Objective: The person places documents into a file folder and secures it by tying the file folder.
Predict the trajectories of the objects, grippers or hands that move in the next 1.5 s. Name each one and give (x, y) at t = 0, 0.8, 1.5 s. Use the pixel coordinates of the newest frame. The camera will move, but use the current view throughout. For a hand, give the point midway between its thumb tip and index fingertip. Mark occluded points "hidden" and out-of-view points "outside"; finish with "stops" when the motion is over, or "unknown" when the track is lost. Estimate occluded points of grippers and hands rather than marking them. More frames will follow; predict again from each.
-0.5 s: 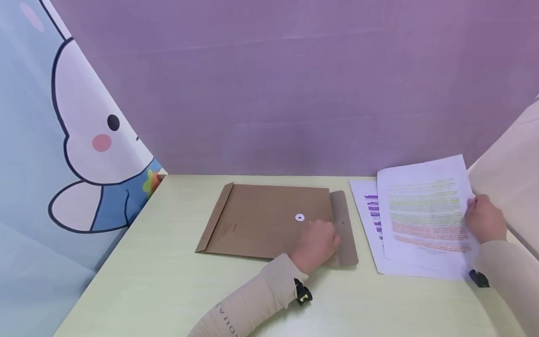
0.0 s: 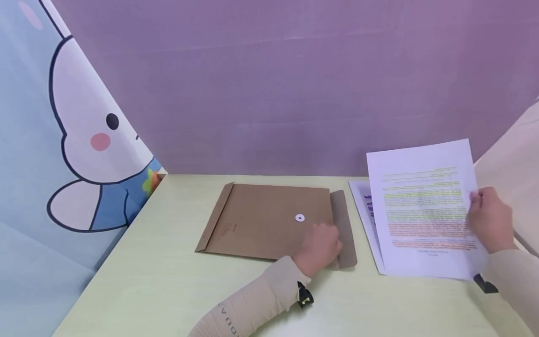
green-and-orange-highlighted document: (424, 210) (399, 189) hidden
left hand: (332, 244) (327, 208) unknown
right hand: (477, 195) (446, 185) unknown

